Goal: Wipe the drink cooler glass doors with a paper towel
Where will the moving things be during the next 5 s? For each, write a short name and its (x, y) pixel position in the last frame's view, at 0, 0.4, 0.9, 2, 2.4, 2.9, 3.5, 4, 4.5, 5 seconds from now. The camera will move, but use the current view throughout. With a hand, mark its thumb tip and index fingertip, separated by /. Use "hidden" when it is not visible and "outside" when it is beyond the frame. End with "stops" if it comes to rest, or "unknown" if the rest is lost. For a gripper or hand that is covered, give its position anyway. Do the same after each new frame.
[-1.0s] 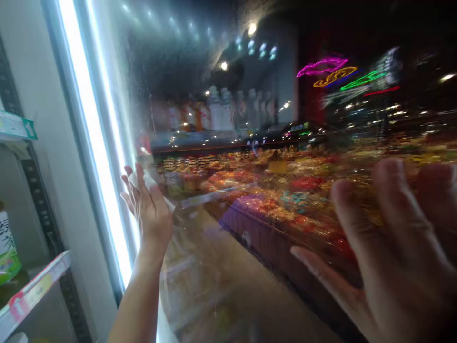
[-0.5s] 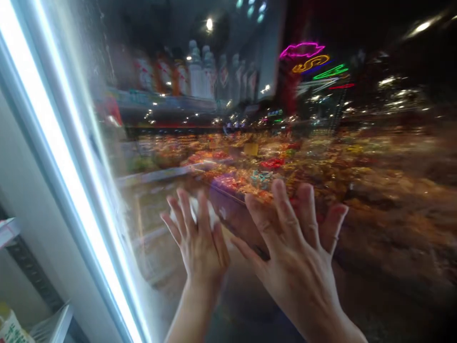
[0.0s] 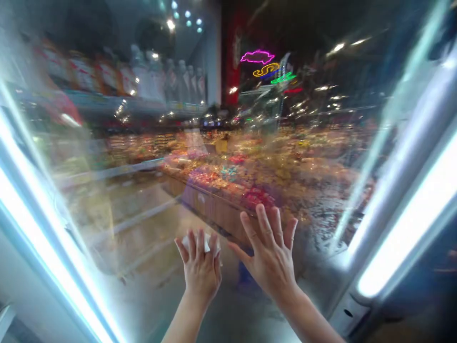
white paper towel: (199, 244) (256, 246) (288, 213) (177, 254) (145, 225) (116, 210) (232, 112) (328, 128) (299, 177) (249, 204)
left hand: (213, 238)/(213, 221) (270, 245)/(286, 227) (286, 227)/(301, 203) (137, 242)/(126, 223) (127, 238)/(119, 220) (113, 230)/(96, 212) (184, 190)/(174, 164) (265, 194)/(268, 164) (250, 206)/(255, 177) (200, 225)/(200, 204)
right hand: (230, 235)/(242, 209) (279, 242)/(304, 212) (313, 283)/(333, 267) (181, 280)/(162, 263) (150, 254)/(127, 241) (126, 241)/(94, 229) (218, 177)/(209, 136) (296, 184)/(297, 133) (287, 221)/(279, 182) (247, 242)/(232, 212)

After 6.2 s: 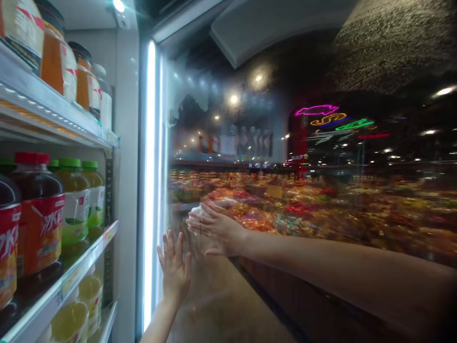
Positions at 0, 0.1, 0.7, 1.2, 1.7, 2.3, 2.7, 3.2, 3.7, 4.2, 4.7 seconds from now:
white paper towel: (197, 215) (199, 176) (260, 155) (304, 250) (453, 264) (445, 232) (430, 276) (422, 268) (433, 262) (442, 293) outside
left hand: (186, 252)/(181, 233) (185, 249)/(180, 230) (229, 224)/(226, 201) (244, 287)/(243, 262) (281, 314)/(280, 283) (331, 322)/(336, 288) (359, 329)/(351, 282) (354, 318)/(349, 278) (344, 309)/(343, 271) (336, 320)/(350, 283) (345, 325)/(353, 288)
right hand: (201, 249)/(187, 220) (199, 214)/(189, 188) (240, 206)/(240, 167) (284, 292)/(281, 251) (368, 292)/(402, 248) (415, 296)/(402, 241) outside/(399, 285) (423, 323)/(397, 280) (435, 318)/(395, 268) outside/(407, 306) outside/(437, 299)

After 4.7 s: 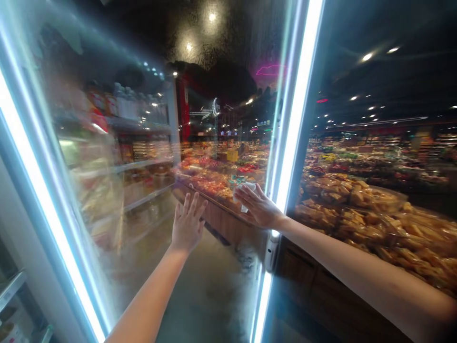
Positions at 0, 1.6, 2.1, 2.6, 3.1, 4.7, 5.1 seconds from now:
white paper towel: (246, 193) (256, 202) (254, 200) (236, 202) (220, 204) (187, 179) (236, 164)
left hand: (203, 221)/(207, 201) (206, 221)/(210, 202) (205, 220)/(209, 200) (193, 242)/(199, 224) (188, 237)/(195, 219) unknown
right hand: (241, 213)/(235, 194) (256, 214)/(247, 201) (251, 212)/(243, 200) unknown

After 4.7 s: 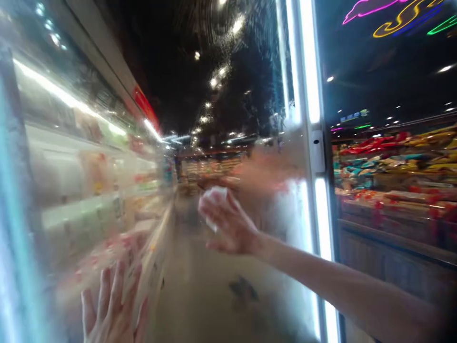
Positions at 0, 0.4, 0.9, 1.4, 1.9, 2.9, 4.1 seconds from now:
white paper towel: (214, 203) (266, 180) (281, 171) (201, 199) (176, 217) (270, 214) (181, 206)
right hand: (210, 243)/(203, 212) (250, 207)/(251, 182) (260, 195)/(271, 171) (184, 231)/(188, 201) (164, 256)/(163, 225) (255, 238)/(264, 213) (171, 250)/(162, 217)

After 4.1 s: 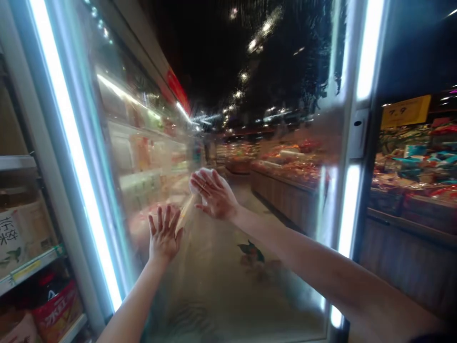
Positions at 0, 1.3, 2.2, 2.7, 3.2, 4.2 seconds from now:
white paper towel: (204, 181) (259, 156) (203, 170) (181, 171) (157, 165) (239, 158)
left hand: (180, 229)/(179, 212) (232, 171)/(238, 150) (178, 191)/(170, 170) (169, 193)/(159, 172) (153, 201)/(142, 181) (219, 185)/(221, 162)
right hand: (196, 212)/(190, 188) (243, 176)/(249, 147) (196, 195)/(190, 165) (172, 203)/(163, 173) (150, 201)/(143, 168) (232, 174)/(227, 154)

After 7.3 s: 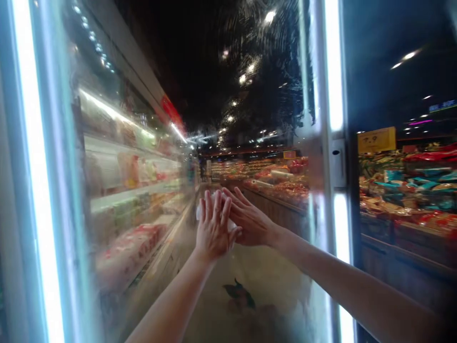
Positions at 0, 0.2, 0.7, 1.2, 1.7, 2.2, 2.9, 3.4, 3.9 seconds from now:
white paper towel: (213, 209) (227, 212) (208, 213) (151, 239) (116, 235) (97, 253) (134, 267) (185, 248) (223, 258)
left hand: (240, 226)/(231, 198) (237, 217)/(237, 194) (220, 219)/(229, 199) (171, 247)/(177, 228) (134, 250)/(127, 229) (115, 258)/(103, 240) (155, 271)/(146, 252) (200, 263)/(198, 243) (230, 268)/(238, 249)
right hand: (226, 231)/(216, 201) (250, 237)/(252, 200) (250, 226)/(259, 200) (248, 223)/(264, 200) (211, 252)/(221, 230) (203, 258)/(212, 236) (206, 259)/(212, 236) (228, 268)/(237, 245) (242, 271)/(252, 250)

